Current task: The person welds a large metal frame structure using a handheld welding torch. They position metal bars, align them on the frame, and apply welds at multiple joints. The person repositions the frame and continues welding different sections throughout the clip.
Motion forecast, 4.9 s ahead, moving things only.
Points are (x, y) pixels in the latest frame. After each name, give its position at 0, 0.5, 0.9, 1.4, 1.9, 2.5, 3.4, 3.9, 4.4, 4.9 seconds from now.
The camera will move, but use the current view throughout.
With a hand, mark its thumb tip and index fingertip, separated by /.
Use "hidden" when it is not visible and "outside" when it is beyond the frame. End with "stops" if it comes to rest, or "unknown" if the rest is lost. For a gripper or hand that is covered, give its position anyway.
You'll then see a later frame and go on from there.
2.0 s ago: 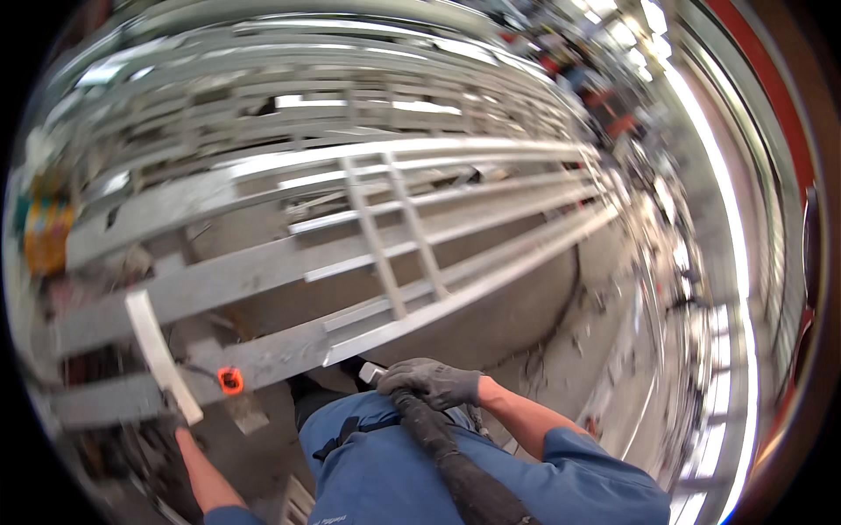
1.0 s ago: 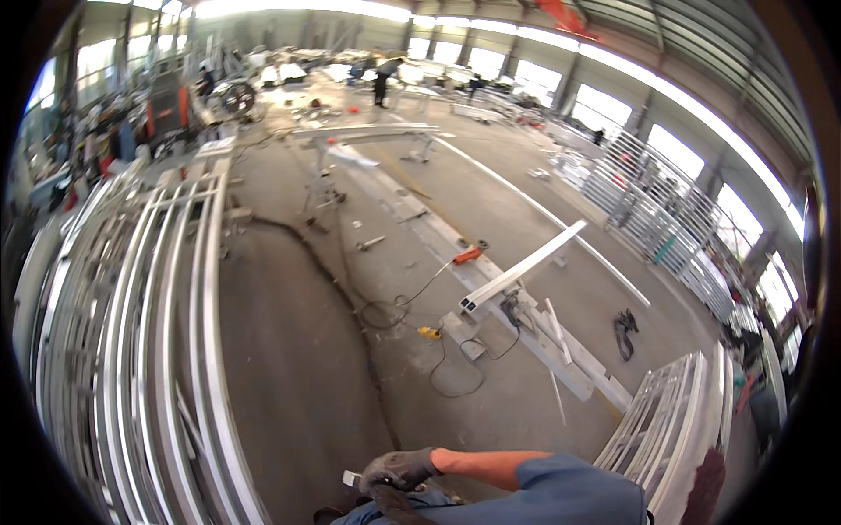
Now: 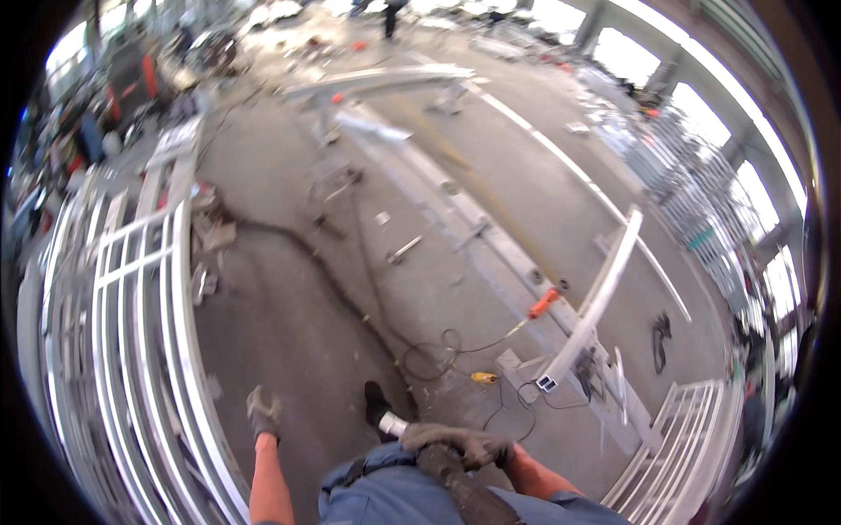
handheld welding torch: (405, 432) (360, 253) (346, 160) (366, 115) (404, 122) (363, 104) (286, 81) (208, 175) outside hidden
short aluminum bar with mitered end: (374, 127) (374, 127) (374, 127) (374, 127) (367, 135) (303, 138) (562, 194) (538, 420) (629, 472) hidden
left hand: (275, 399)/(259, 389) (271, 398)/(268, 403) (259, 221)/(252, 221) (329, 150)/(324, 149) (370, 141)/(375, 134) (313, 142)/(310, 137) (541, 218)/(555, 216) (483, 398)/(473, 416) (598, 465)/(606, 485) unknown
right hand: (444, 468)/(412, 445) (395, 278)/(365, 268) (362, 167)/(346, 165) (379, 110)/(369, 115) (411, 115)/(407, 122) (375, 88)/(372, 104) (288, 57)/(288, 51) (205, 134)/(201, 137) (261, 511)/(304, 503) unknown

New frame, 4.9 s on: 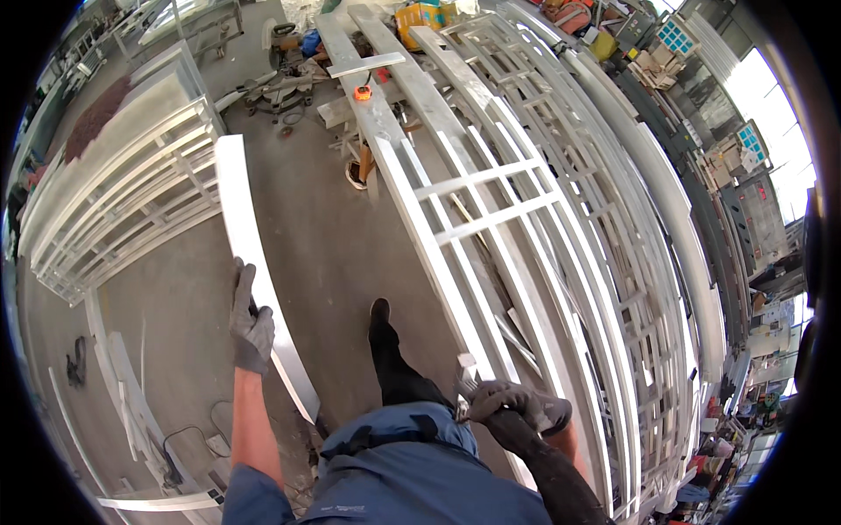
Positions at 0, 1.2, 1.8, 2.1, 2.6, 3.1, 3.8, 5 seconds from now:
handheld welding torch: (470, 383) (450, 141) (458, 144) (457, 155) (458, 160) (482, 149) (427, 141) (421, 144)
short aluminum bar with mitered end: (256, 286) (452, 131) (449, 130) (454, 141) (450, 137) (442, 140) (442, 149) (448, 151)
left hand: (259, 315)/(249, 266) (446, 138)/(457, 136) (437, 138)/(451, 127) (443, 151)/(454, 139) (446, 141)/(453, 133) (385, 136)/(378, 140) (382, 172)/(366, 161) (385, 179)/(371, 160)
right hand: (523, 436)/(481, 421) (472, 108)/(456, 118) (472, 112)/(464, 123) (475, 120)/(464, 135) (483, 126)/(467, 142) (494, 130)/(494, 132) (443, 125)/(439, 125) (410, 151)/(407, 147)

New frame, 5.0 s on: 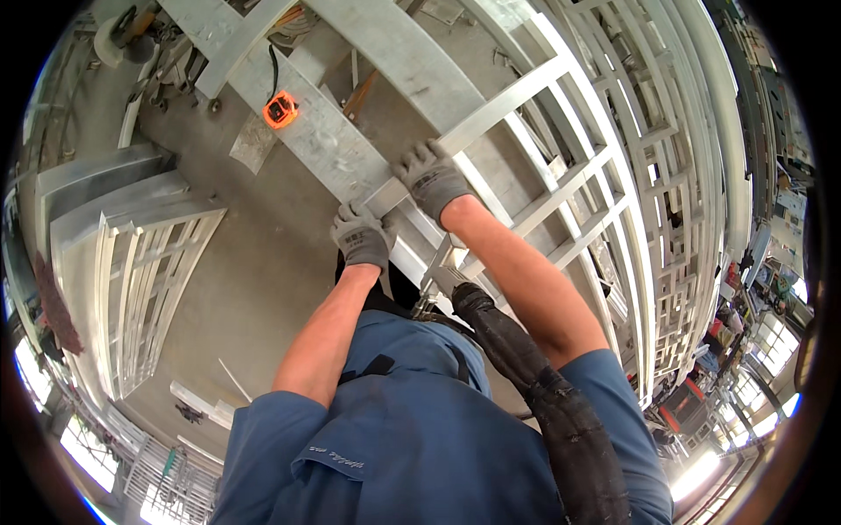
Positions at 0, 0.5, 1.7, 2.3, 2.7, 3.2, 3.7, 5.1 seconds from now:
left hand: (387, 219)/(354, 198) (391, 222)/(359, 202) (371, 224)/(363, 205) (368, 216)/(361, 200) (366, 220)/(361, 204) (363, 217)/(359, 204) (379, 196)/(371, 193) (426, 160)/(421, 152)
right hand: (411, 177)/(402, 165) (415, 175)/(408, 165) (413, 173)/(406, 163) (414, 175)/(406, 162) (413, 172)/(407, 162) (389, 239)/(403, 231) (392, 249)/(406, 228) (380, 248)/(394, 229)

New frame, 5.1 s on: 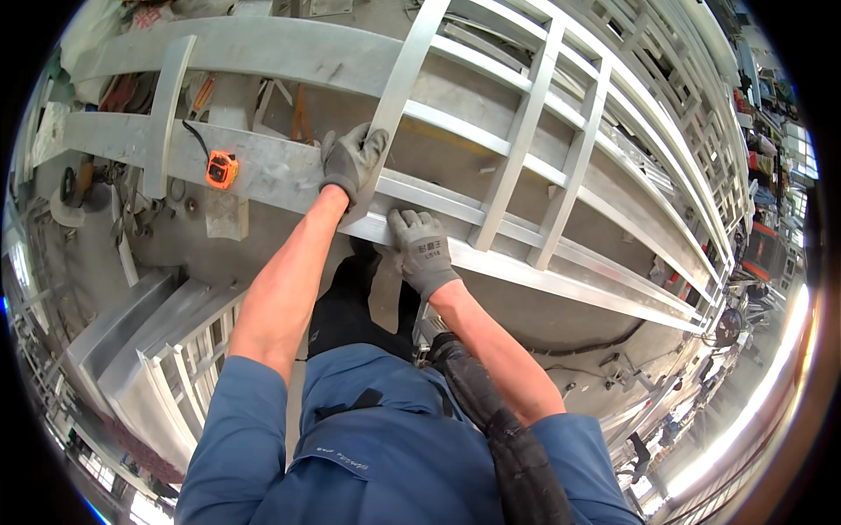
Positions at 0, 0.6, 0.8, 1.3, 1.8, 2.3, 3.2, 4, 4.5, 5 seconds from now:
short aluminum bar with mitered end: (397, 94) (393, 103) (394, 103) (394, 103) (398, 101) (398, 106) (398, 106) (394, 110) (395, 112) (395, 104)
left hand: (383, 134)/(378, 131) (387, 133)/(380, 133) (386, 131)/(379, 131) (385, 132)/(378, 131) (389, 130)/(381, 131) (394, 130)/(381, 133) (394, 130)/(383, 137) (374, 127)/(368, 130) (341, 249)/(347, 209) (343, 237)/(347, 211)
right hand: (389, 246)/(392, 219) (392, 248)/(391, 217) (393, 247)/(391, 217) (381, 243)/(389, 217) (362, 214)/(378, 214) (363, 214)/(380, 217) (352, 217)/(380, 216) (351, 221)/(384, 208) (345, 221)/(384, 203) (342, 228)/(379, 211)

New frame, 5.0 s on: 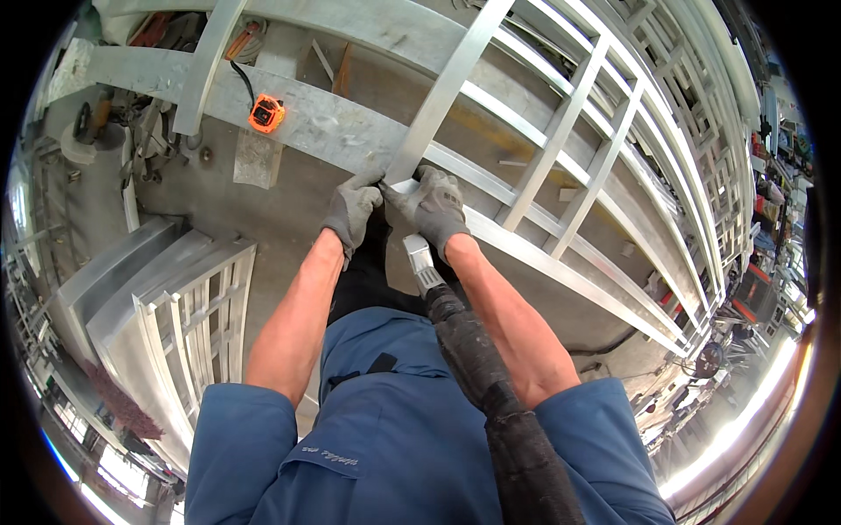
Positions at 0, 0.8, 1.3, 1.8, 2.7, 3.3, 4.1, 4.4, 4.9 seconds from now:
handheld welding torch: (422, 261) (422, 261) (422, 261) (422, 261) (422, 261) (422, 261) (571, 192) (514, 176) (495, 174)
short aluminum bar with mitered end: (449, 83) (449, 75) (452, 64) (452, 71) (451, 82) (453, 75) stops
left hand: (378, 198)/(383, 174) (424, 190)/(378, 164) (421, 185)/(372, 167) (420, 185)/(376, 164) (417, 181)/(383, 164) (426, 181)/(384, 166) (421, 185)/(377, 170) stops
right hand: (382, 188)/(415, 179) (433, 195)/(424, 163) (472, 173)/(463, 151) (490, 144)/(473, 134) (412, 164)/(401, 138) (474, 156)/(428, 168) (616, 198)/(590, 171) (558, 188)/(543, 162) (552, 172)/(516, 164)

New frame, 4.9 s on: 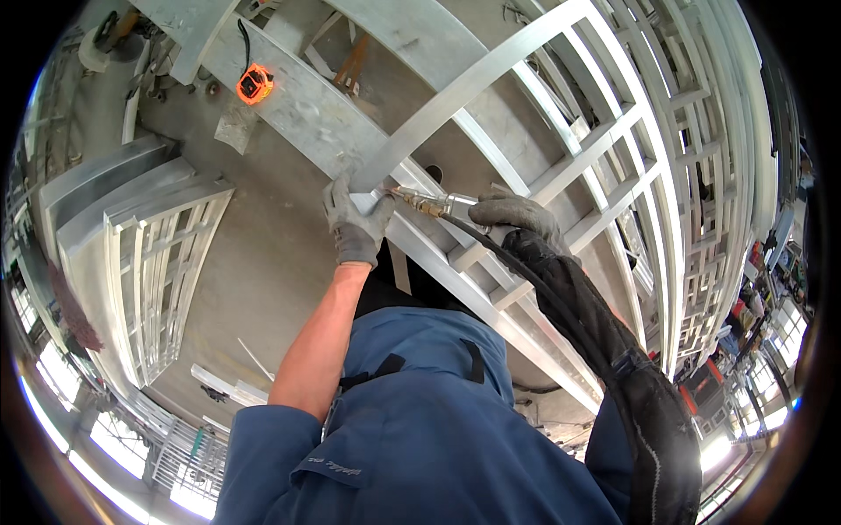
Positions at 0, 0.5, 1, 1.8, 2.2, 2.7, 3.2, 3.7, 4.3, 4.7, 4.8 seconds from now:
handheld welding torch: (467, 210) (452, 206) (451, 206) (451, 202) (450, 201) (452, 202) (453, 203) (501, 240) (476, 300) (483, 249) (497, 223)
short aluminum bar with mitered end: (460, 92) (460, 96) (460, 96) (459, 98) (457, 97) (456, 98) (457, 96) (448, 94) (464, 74) (457, 80) (461, 85)
left hand: (387, 199)/(350, 166) (383, 196)/(355, 165) (387, 198)/(351, 167) (392, 197)/(354, 167) (392, 198)/(354, 167) (392, 195)/(352, 162) (394, 195)/(353, 162) (398, 203)/(349, 161) (402, 111)/(393, 76) (546, 1)/(502, 12) (553, 10)/(506, 23)
right hand: (510, 243)/(482, 216) (480, 236)/(467, 211) (471, 242)/(461, 211) (471, 240)/(458, 218) (469, 242)/(459, 218) (474, 244)/(461, 221) (475, 249)/(464, 224) (535, 286)/(524, 256) (508, 325)/(510, 307) (488, 272)/(507, 251) (504, 242)/(529, 221)

